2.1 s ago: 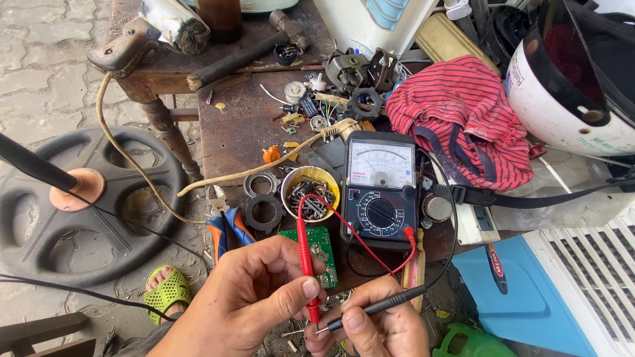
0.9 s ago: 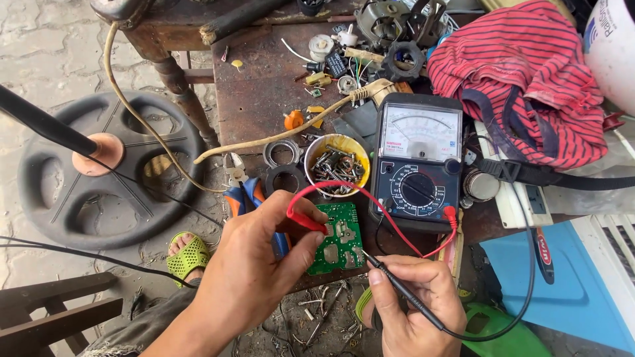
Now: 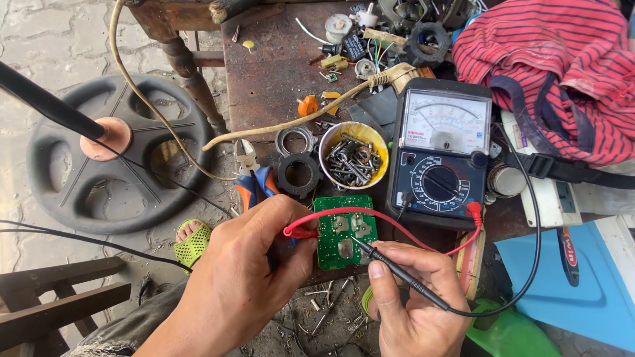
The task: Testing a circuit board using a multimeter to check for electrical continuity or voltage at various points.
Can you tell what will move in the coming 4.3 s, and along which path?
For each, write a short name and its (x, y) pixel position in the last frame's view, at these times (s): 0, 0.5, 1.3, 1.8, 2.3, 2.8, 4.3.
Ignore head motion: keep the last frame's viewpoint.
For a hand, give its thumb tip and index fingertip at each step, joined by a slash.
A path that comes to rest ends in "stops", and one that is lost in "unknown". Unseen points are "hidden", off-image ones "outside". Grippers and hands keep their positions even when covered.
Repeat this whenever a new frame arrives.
red multimeter probe: (303, 233) (300, 224) (304, 221) (338, 238) (337, 243) (320, 231) (296, 232)
black multimeter probe: (404, 275) (402, 270) (410, 267) (427, 270) (433, 275) (434, 280) (404, 284)
left hand: (309, 241)/(308, 236) (308, 233)/(310, 224) (317, 230)/(315, 218) (345, 242)/(343, 236) (343, 249)/(342, 243) (328, 250)/(326, 241) (305, 245)/(298, 243)
right hand: (375, 265)/(390, 254) (377, 257)/(390, 249) (388, 256)/(403, 247) (402, 258)/(414, 251) (409, 262)/(417, 258) (406, 265)/(413, 265) (377, 271)/(391, 266)

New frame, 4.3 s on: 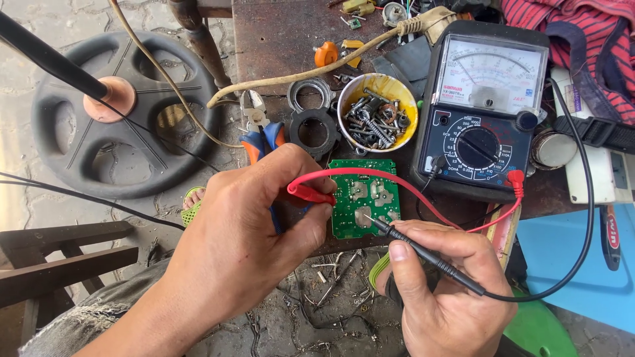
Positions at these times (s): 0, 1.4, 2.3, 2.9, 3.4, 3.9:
red multimeter probe: (313, 194) (328, 187) (340, 175) (346, 184) (330, 182) (322, 181)
black multimeter probe: (431, 258) (469, 243) (464, 247) (466, 246) (451, 255) (447, 252)
left hand: (323, 210)/(315, 207) (341, 198)/(337, 189) (355, 191)/(353, 182) (360, 201)/(358, 189) (342, 201)/(340, 193) (331, 202)/(330, 192)
right hand: (401, 243)/(417, 237) (436, 220)/(451, 218) (432, 225)/(449, 222) (435, 224)/(449, 223) (418, 234)/(434, 226) (416, 233)/(429, 226)

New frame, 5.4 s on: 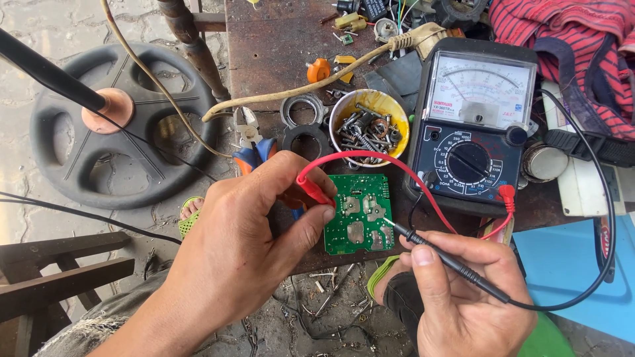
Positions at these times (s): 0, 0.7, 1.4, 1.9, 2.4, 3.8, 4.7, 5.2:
red multimeter probe: (316, 192) (342, 190) (356, 219) (353, 220) (351, 218) (342, 207) (342, 205) (336, 187)
black multimeter probe: (453, 264) (458, 260) (461, 270) (468, 273) (465, 267) (446, 270) (447, 270) (460, 271)
left hand: (326, 210)/(325, 201) (355, 204)/(353, 192) (364, 229)/(370, 215) (359, 234)/(364, 218) (356, 234)/(363, 217) (350, 221)/(351, 208) (348, 222)/(350, 209) (347, 218)/(339, 205)
right hand: (421, 243)/(436, 239) (433, 242)/(442, 236) (432, 254)/(440, 248) (442, 255)/(449, 254) (436, 250)/(442, 246) (415, 256)/(428, 251) (415, 255)/(426, 250) (430, 256)/(438, 252)

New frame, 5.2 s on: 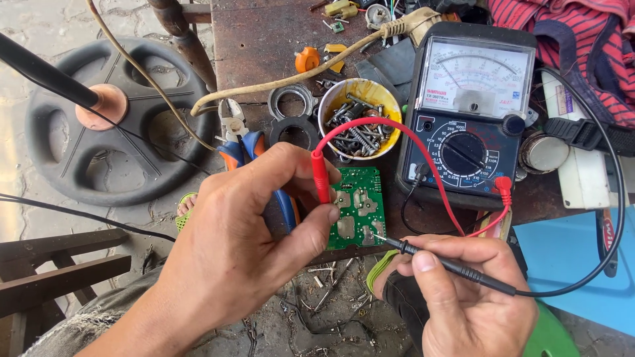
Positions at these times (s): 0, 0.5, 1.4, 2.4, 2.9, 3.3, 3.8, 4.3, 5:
red multimeter probe: (321, 180) (316, 184) (301, 177) (296, 163) (296, 166) (305, 178) (305, 179) (318, 187) (342, 217)
black multimeter probe: (454, 267) (437, 272) (432, 261) (439, 262) (427, 265) (423, 264) (419, 264) (463, 291) (444, 270)
green circuit board: (354, 208) (354, 208) (352, 204) (350, 222) (350, 218) (348, 215) (350, 212) (363, 211) (363, 211)
left hand: (333, 213)/(325, 199) (306, 207)/(289, 223) (307, 187)/(297, 209) (299, 178)/(304, 204) (301, 181)/(297, 202) (303, 194)/(293, 215) (303, 194)/(284, 212) (348, 209)/(350, 202) (362, 226)/(362, 222)
right hand: (424, 252)/(432, 247) (419, 274)/(413, 262) (380, 241)/(392, 221) (389, 254)/(381, 213) (369, 260)/(383, 211) (363, 263)/(384, 205) (367, 262)/(388, 204) (548, 283)/(446, 268) (408, 250)/(416, 243)

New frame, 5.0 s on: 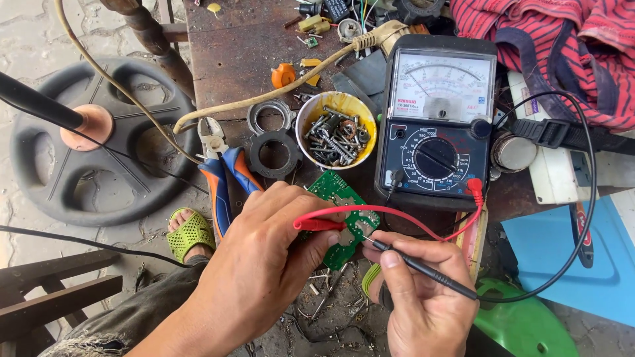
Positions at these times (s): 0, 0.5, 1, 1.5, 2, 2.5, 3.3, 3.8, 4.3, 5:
red multimeter probe: (320, 225) (322, 226) (324, 224) (326, 226) (326, 223) (326, 223) (330, 237) stops
left hand: (340, 233)/(341, 229) (343, 233)/(344, 225) (345, 230)/(343, 228) (349, 233)/(344, 228) (349, 231)/(342, 227) (347, 229)/(344, 225) (350, 246)/(347, 249) (350, 242)/(351, 243) stops
right hand: (390, 253)/(398, 245) (389, 246)/(395, 241) (389, 246)/(392, 242) (389, 245)/(390, 242) (389, 243)/(391, 240) (388, 243)/(392, 241) (388, 243)/(393, 241) (388, 243)/(394, 241) (387, 241)/(391, 240) (381, 246)/(383, 246)

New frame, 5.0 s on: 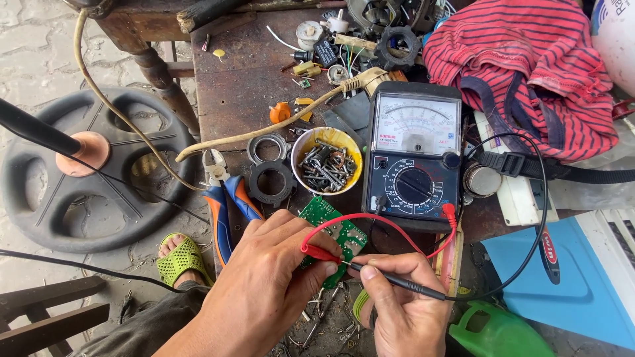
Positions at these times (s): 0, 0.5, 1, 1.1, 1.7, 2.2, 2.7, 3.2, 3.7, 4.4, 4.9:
red multimeter probe: (322, 254) (323, 251) (322, 245) (321, 244) (320, 243) (324, 243) stops
right hand: (367, 266)/(370, 266) (381, 262)/(384, 262) (379, 259)/(380, 260) (379, 260)/(380, 261) (377, 259)/(380, 261) (379, 259)/(381, 261) (376, 257)/(379, 258) (374, 257)/(378, 257) (371, 260)/(372, 259) (379, 258)/(379, 259) (380, 257)/(380, 258)

